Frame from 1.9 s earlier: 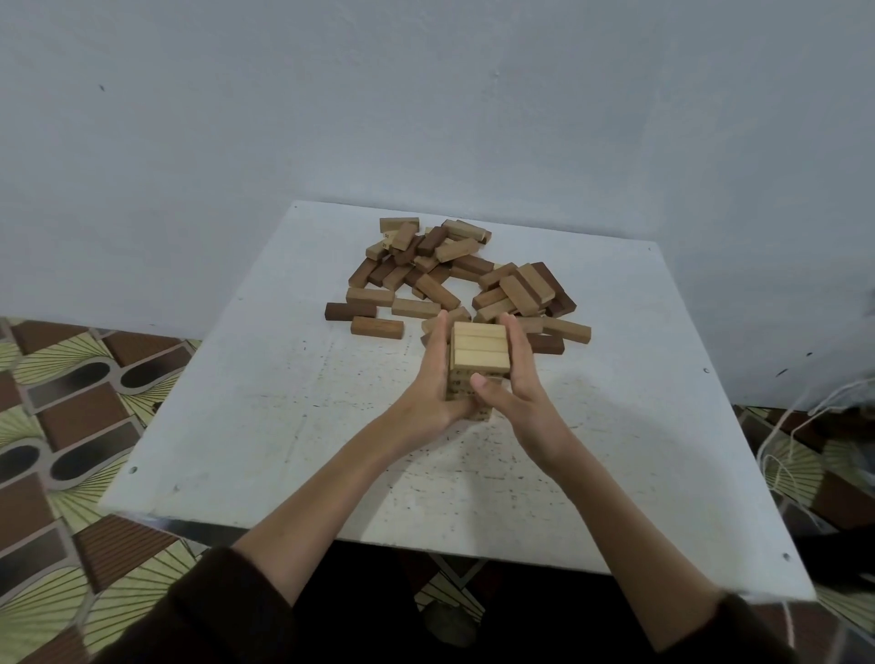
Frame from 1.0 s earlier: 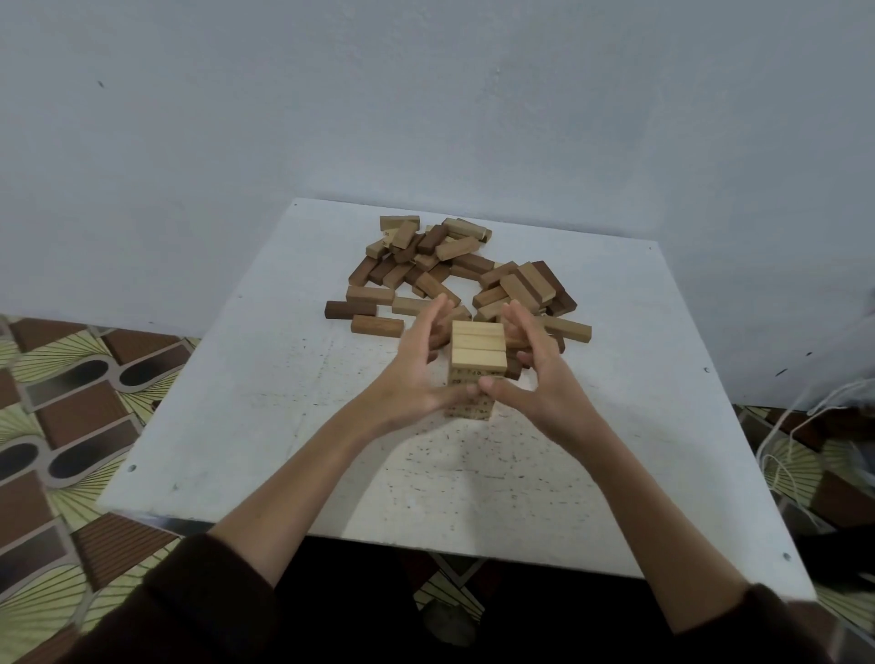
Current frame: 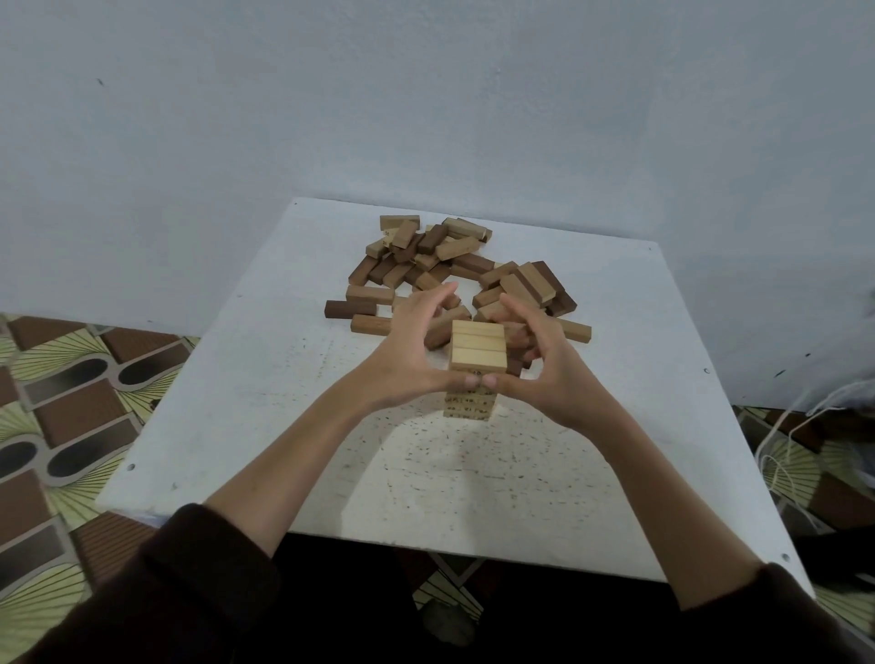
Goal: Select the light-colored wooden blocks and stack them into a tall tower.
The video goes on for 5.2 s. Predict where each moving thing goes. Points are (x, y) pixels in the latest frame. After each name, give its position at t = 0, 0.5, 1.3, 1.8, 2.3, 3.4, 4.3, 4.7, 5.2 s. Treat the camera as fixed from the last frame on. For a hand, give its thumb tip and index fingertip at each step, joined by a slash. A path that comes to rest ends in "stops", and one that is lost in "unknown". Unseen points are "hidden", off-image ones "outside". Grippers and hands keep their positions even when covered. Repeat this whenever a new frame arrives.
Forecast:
left hand: (488, 379)/(456, 283) (481, 381)/(451, 307) (488, 379)/(459, 278) (481, 374)/(467, 277) (480, 375)/(465, 276) (446, 318)/(493, 317) (390, 256)/(396, 243) (391, 228)/(391, 225) (405, 236)/(400, 237)
right hand: (479, 378)/(495, 298) (465, 372)/(500, 311) (474, 385)/(497, 295) (483, 378)/(496, 295) (492, 378)/(495, 305) (525, 330)/(490, 306) (473, 255)/(456, 247) (439, 234)/(420, 219) (447, 222)/(429, 234)

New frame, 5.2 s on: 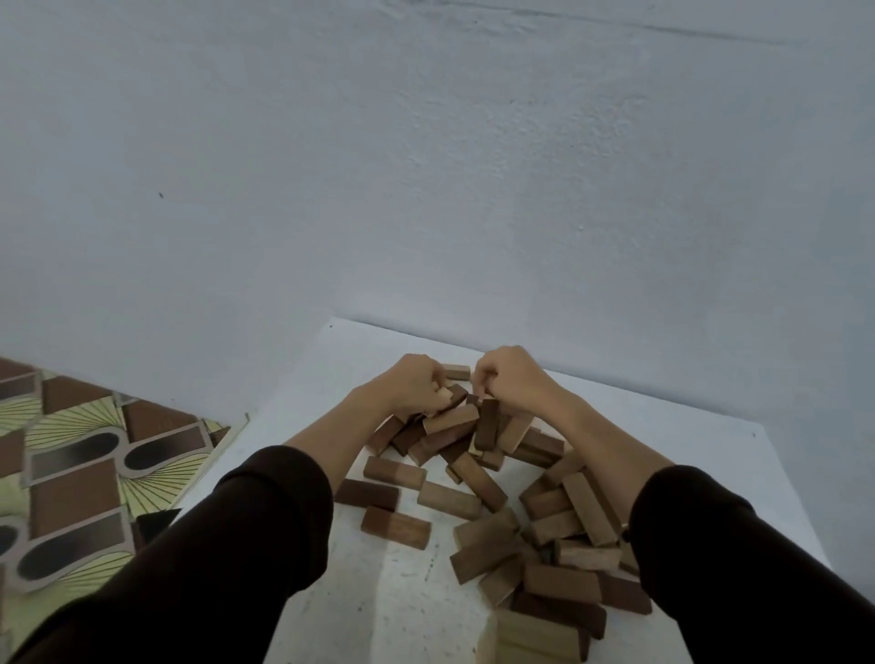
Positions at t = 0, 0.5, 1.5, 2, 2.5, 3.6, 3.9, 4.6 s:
set of three light wooden blocks: hidden hidden (442, 385) (370, 510) (374, 550) (371, 561) (371, 560) (397, 480)
left hand: (448, 395)/(441, 390) (441, 386)/(430, 387) (437, 405)/(418, 398) (333, 581)/(312, 612) (324, 575)/(313, 569) outside/(338, 561) outside/(335, 555) (352, 627)/(343, 485)
right hand: (500, 381)/(476, 394) (485, 379)/(478, 377) (430, 401)/(431, 401) (348, 562)/(349, 560) (365, 581)/(370, 598) outside/(338, 568) outside/(342, 561) (345, 620)/(352, 493)

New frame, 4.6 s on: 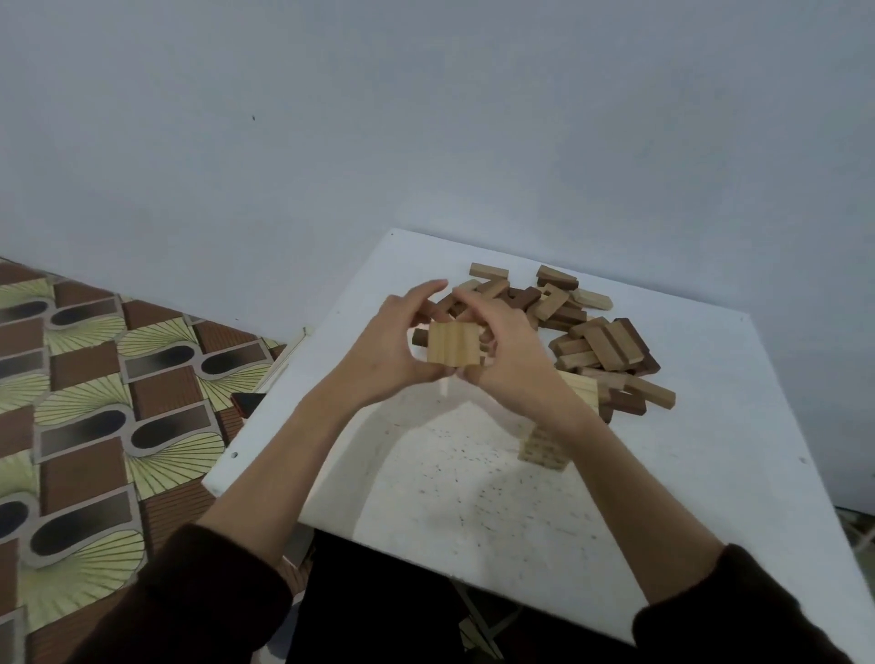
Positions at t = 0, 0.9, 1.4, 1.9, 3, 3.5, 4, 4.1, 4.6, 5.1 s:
set of three light wooden blocks: (454, 344) (578, 389) stops
left hand: (455, 368)/(448, 282) (574, 424)/(578, 320) stops
right hand: (450, 362)/(452, 292) (573, 416)/(583, 335) (578, 421)/(589, 339) (568, 418)/(580, 336) unknown

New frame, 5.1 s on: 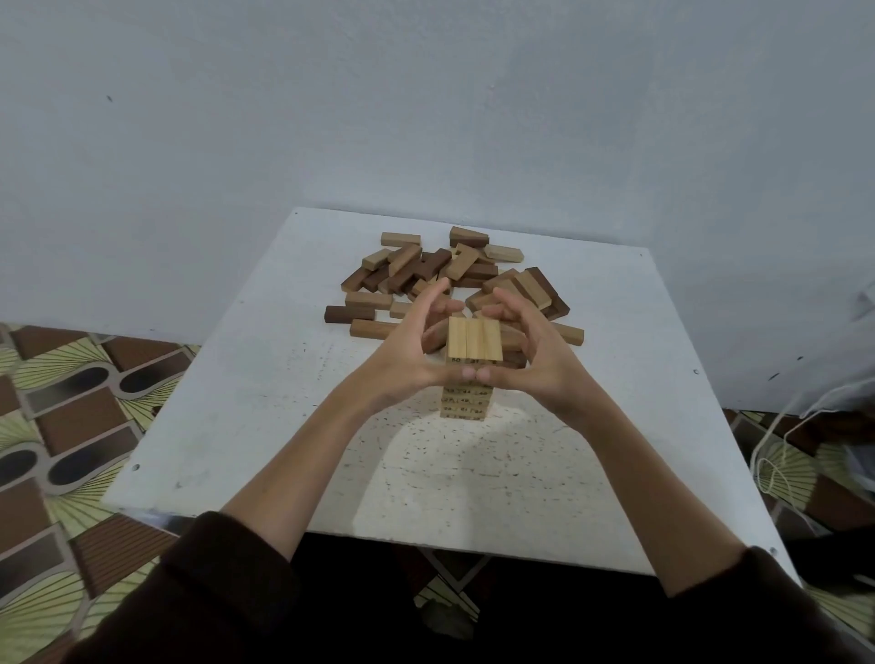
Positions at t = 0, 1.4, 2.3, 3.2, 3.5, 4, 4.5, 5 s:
set of three light wooden blocks: hidden hidden (433, 270) (429, 254) (426, 257) (419, 220) (343, 307) (335, 368)
left hand: (488, 371)/(449, 283) (410, 286)/(419, 282) (425, 269)/(417, 267) (434, 261)/(427, 241) (434, 260)/(429, 250) (428, 220)/(415, 219) (355, 314)/(350, 298) (339, 372)/(338, 349)
right hand: (469, 374)/(486, 293) (515, 285)/(488, 285) (472, 254)/(460, 263) (456, 248)/(446, 244) (455, 244)/(449, 244) (406, 201)/(419, 199) (347, 260)/(350, 271) (349, 361)/(353, 344)

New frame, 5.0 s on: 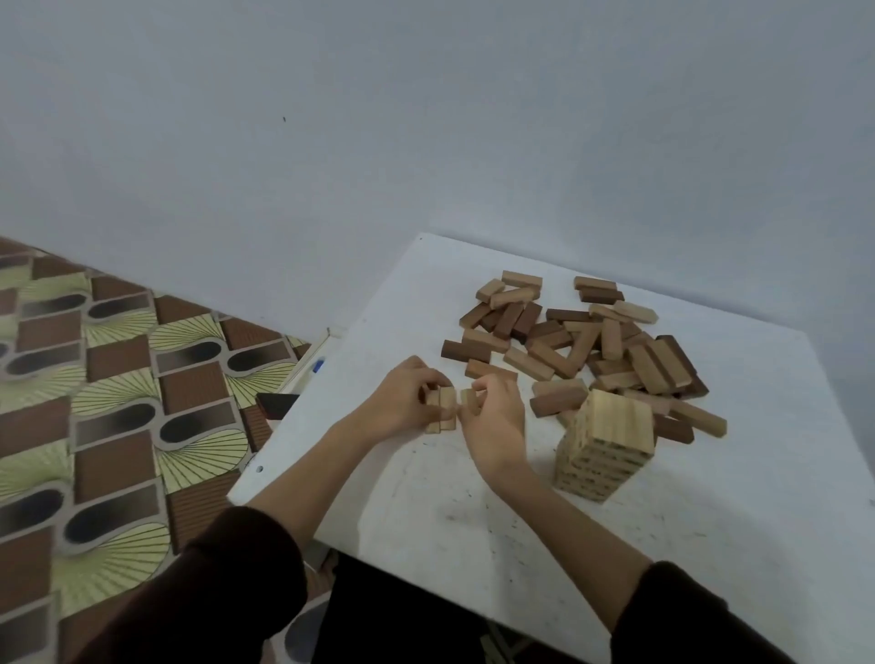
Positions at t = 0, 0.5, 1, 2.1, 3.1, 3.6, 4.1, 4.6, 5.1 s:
set of three light wooden blocks: (447, 408) (447, 412) (449, 412) (448, 411) (447, 412) (443, 403) (511, 315) (640, 400) (626, 411)
left hand: (451, 413)/(451, 388) (428, 420)/(447, 372) (453, 432)/(452, 367) (456, 427)/(445, 364) (453, 427)/(445, 365) (454, 417)/(438, 355) (516, 344)/(508, 249) (655, 428)/(644, 316) (631, 438)/(631, 336)
right hand: (463, 405)/(469, 387) (483, 415)/(471, 381) (488, 411)/(471, 376) (478, 420)/(472, 385) (476, 420)/(470, 384) (487, 403)/(471, 376) (522, 341)/(525, 277) (644, 432)/(655, 363) (632, 440)/(636, 372)

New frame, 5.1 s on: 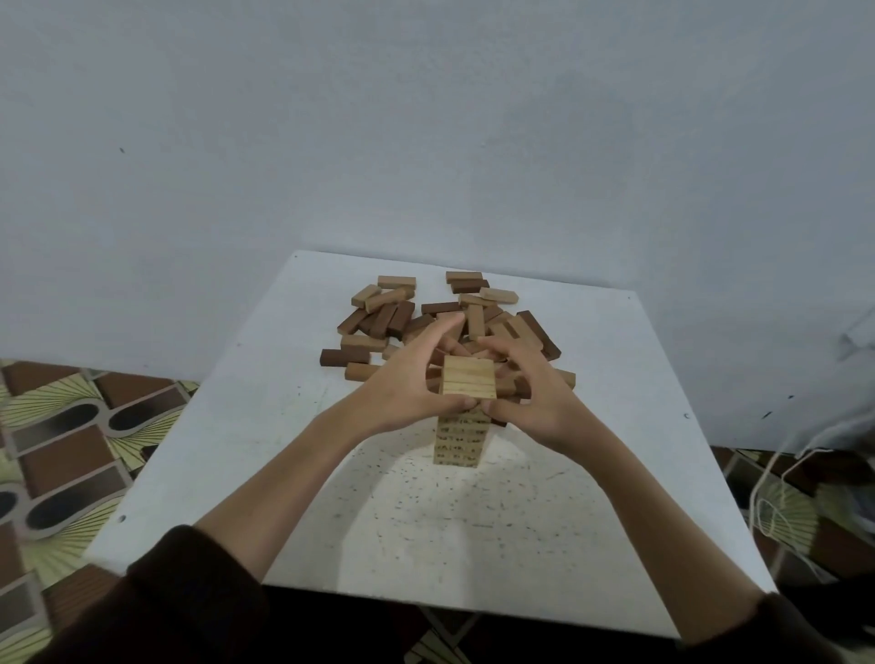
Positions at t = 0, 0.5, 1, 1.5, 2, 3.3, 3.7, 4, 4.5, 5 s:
left hand: (476, 400)/(466, 313) (470, 414)/(459, 319) (468, 414)/(458, 320) (465, 414)/(456, 323) (466, 414)/(453, 322) (460, 363)/(435, 336) (436, 365)/(449, 347) (439, 372)/(446, 355) (440, 373)/(464, 354) (465, 422)/(445, 344)
right hand: (479, 403)/(474, 343) (473, 412)/(475, 342) (472, 411)/(475, 341) (470, 417)/(476, 343) (471, 417)/(476, 344) (480, 385)/(489, 338) (502, 381)/(452, 379) (504, 377)/(467, 355) (506, 379)/(463, 367) (466, 422)/(485, 341)

